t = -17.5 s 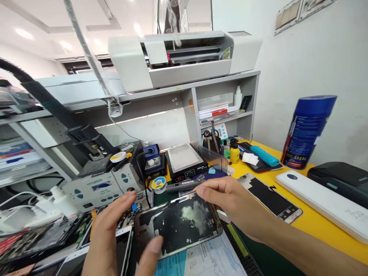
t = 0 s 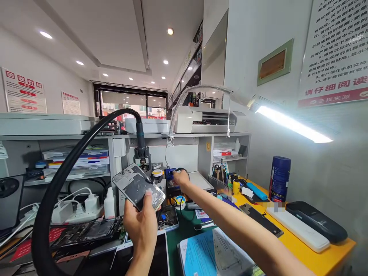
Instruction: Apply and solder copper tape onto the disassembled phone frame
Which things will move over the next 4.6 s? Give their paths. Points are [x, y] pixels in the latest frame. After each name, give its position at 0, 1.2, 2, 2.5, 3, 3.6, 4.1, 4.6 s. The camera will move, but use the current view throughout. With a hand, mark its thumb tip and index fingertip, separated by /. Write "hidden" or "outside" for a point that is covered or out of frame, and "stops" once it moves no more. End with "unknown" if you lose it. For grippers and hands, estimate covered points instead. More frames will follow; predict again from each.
disassembled phone frame: [139, 188] [190, 224] [199, 258] stops
gray soldering iron: [175, 173] [218, 192] [226, 210] [226, 209] [226, 213] [228, 214] stops
left hand: [147, 190]/[142, 189] [190, 215]/[189, 218] [196, 241]/[180, 262] outside/[204, 241] outside/[202, 243] outside/[201, 244] outside/[200, 243] outside/[202, 245]
right hand: [168, 171]/[169, 170] [221, 180]/[214, 182] [223, 219]/[218, 222] [218, 221]/[222, 227] [222, 231]/[217, 230] [222, 238]/[219, 233] [223, 240]/[220, 234] [223, 241]/[219, 233]

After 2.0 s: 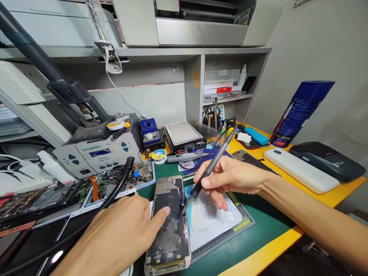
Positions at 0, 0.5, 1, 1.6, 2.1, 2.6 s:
disassembled phone frame: [168, 222] [172, 216] stops
left hand: [166, 204]/[140, 232] [171, 249]/[178, 203] [164, 248]/[174, 206] [163, 243]/[174, 206] stops
right hand: [203, 182]/[197, 184] [196, 184]/[201, 189] [201, 194]/[196, 191] [201, 200]/[199, 194] [202, 202]/[199, 196] [202, 203]/[199, 194]

